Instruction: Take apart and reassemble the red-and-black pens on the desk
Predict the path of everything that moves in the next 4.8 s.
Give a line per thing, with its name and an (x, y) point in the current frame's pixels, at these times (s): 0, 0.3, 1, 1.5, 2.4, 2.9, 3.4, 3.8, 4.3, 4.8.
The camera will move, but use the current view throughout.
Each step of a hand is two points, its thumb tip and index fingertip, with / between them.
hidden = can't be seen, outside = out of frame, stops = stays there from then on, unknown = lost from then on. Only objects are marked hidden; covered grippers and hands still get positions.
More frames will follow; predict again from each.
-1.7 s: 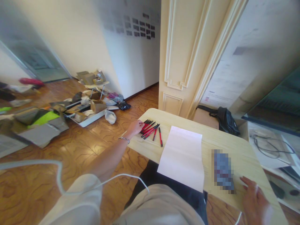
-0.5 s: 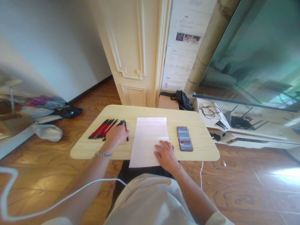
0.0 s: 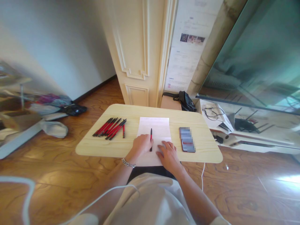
red-and-black pen (red barrel): (151, 140) (151, 140) (151, 141) (155, 142) (153, 148) (152, 152) stops
left hand: (153, 139)/(149, 141) (155, 140)/(150, 143) (143, 146)/(142, 151) (142, 144)/(142, 148) (156, 142)/(156, 145) (154, 144)/(156, 151) (154, 144)/(157, 148) stops
right hand: (159, 152)/(158, 146) (160, 150)/(159, 145) (152, 131)/(155, 133) (149, 131)/(154, 131) (156, 133)/(153, 135) (156, 134)/(151, 137) (155, 135)/(152, 136) (155, 135)/(151, 137) stops

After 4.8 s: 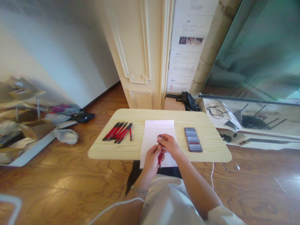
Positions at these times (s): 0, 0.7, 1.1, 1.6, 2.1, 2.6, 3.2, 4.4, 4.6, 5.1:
red-and-black pen (red barrel): (159, 154) (160, 153) (159, 153) (158, 159) (151, 158) (154, 158) (153, 157) (156, 156) (156, 156) (161, 156)
black pen grip tip: hidden hidden hidden (164, 128) (154, 135) stops
thin pen ink refill: hidden hidden hidden (160, 142) (151, 142) (152, 142) (153, 142) (162, 136) stops
left hand: (161, 146)/(164, 148) (162, 147)/(164, 147) (161, 146)/(163, 146) (160, 148)/(162, 147) (153, 146)/(155, 145) (156, 146)/(158, 146) (155, 146)/(157, 146) (157, 150)/(158, 145) (158, 149)/(156, 145) (164, 146)/(161, 148)
right hand: (159, 138)/(159, 138) (160, 138)/(158, 138) (161, 139)/(158, 138) (163, 128)/(162, 126) (155, 134)/(156, 135) (156, 138)/(156, 141) (159, 134)/(161, 136) (162, 133)/(163, 135) (161, 131)/(161, 134) (164, 144)/(160, 145)

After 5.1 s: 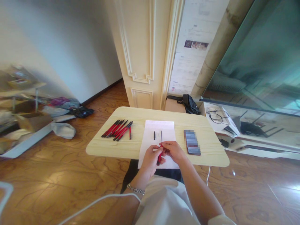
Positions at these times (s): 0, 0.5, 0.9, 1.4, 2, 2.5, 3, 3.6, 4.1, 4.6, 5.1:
red-and-black pen (red barrel): (160, 156) (160, 155) (160, 156) (159, 152) (163, 149) (170, 138) (169, 138) (169, 138) (170, 137) (162, 141) (154, 145)
left hand: (163, 147)/(160, 148) (164, 146)/(161, 148) (164, 147)/(162, 149) (160, 144)/(160, 147) (164, 142)/(164, 145) (162, 144)/(161, 144) (161, 144)/(159, 145) (159, 149)/(158, 150) (159, 149)/(159, 150) (163, 146)/(162, 141) (158, 145)/(159, 144)
right hand: (163, 144)/(160, 146) (164, 144)/(161, 145) (164, 143)/(162, 142) (166, 135)/(165, 136) (164, 150)/(164, 148) (171, 137)/(171, 136) (171, 136)/(171, 138) (172, 135)/(171, 136) (168, 133)/(171, 134) (164, 136)/(163, 138) (167, 135)/(166, 134)

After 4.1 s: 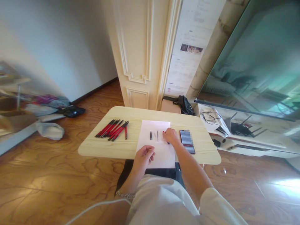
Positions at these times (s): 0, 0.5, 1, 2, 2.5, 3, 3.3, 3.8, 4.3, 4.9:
red-and-black pen (red barrel): (166, 137) (158, 141) (150, 146) (155, 147) (154, 148) (150, 148) (150, 148) (155, 150) (156, 150) (152, 150)
thin pen ink refill: (157, 136) (157, 136) (157, 136) (157, 136) (157, 136) (158, 133) (159, 132) (165, 131) (160, 141) (155, 139)
left hand: (155, 148)/(155, 150) (159, 146)/(158, 141) (154, 145)/(155, 145) (158, 148)/(160, 146) (157, 149)/(158, 147) (154, 148)/(155, 145) (154, 148)/(155, 146) (159, 150)/(160, 148) (160, 151)/(160, 149) (155, 150)/(155, 149)
right hand: (164, 133)/(166, 134) (160, 137)/(159, 138) (162, 135)/(162, 134) (160, 140)/(159, 140) (161, 138)/(160, 137) (158, 133)/(160, 134) (160, 132)/(160, 133) (167, 128)/(166, 127) (161, 140)/(160, 141) (156, 135)/(156, 135)

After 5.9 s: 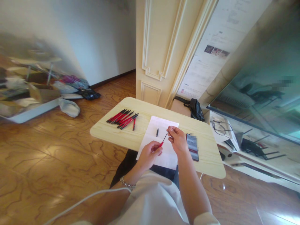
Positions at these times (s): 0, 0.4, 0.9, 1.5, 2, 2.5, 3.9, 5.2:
black pen grip tip: (157, 133) (157, 133) (157, 133) (157, 133) (159, 131) (170, 125) hidden hidden
left hand: (163, 148)/(162, 147) (162, 148)/(162, 147) (162, 149)/(161, 147) (162, 148)/(161, 147) (157, 145)/(157, 145) (161, 147)/(160, 146) (160, 146)/(162, 149) (163, 151)/(162, 151)
right hand: (171, 129)/(169, 129) (171, 129)/(169, 129) (171, 129)/(169, 129) (165, 136)/(163, 136) (157, 131)/(160, 132) (172, 124)/(171, 123) (166, 137)/(165, 135) (163, 139)/(164, 141)

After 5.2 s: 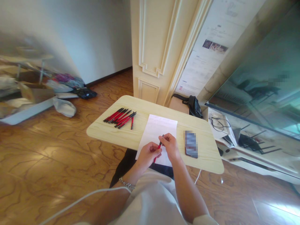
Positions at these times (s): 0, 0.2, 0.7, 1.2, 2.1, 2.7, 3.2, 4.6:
red-and-black pen (red barrel): (158, 149) (159, 150) (159, 151) (159, 150) (160, 147) (156, 139) (180, 140) (169, 129)
left hand: (162, 149)/(161, 149) (162, 147)/(163, 148) (162, 147)/(162, 149) (162, 147)/(162, 149) (162, 150)/(162, 150) (159, 140)/(158, 138) (159, 144)/(157, 139) (154, 137)/(157, 133)
right hand: (162, 137)/(163, 139) (166, 135)/(162, 134) (165, 136)/(161, 136) (165, 136)/(161, 136) (163, 137)/(161, 138) (167, 142)/(166, 141) (193, 130)/(185, 133) (171, 124)/(166, 127)

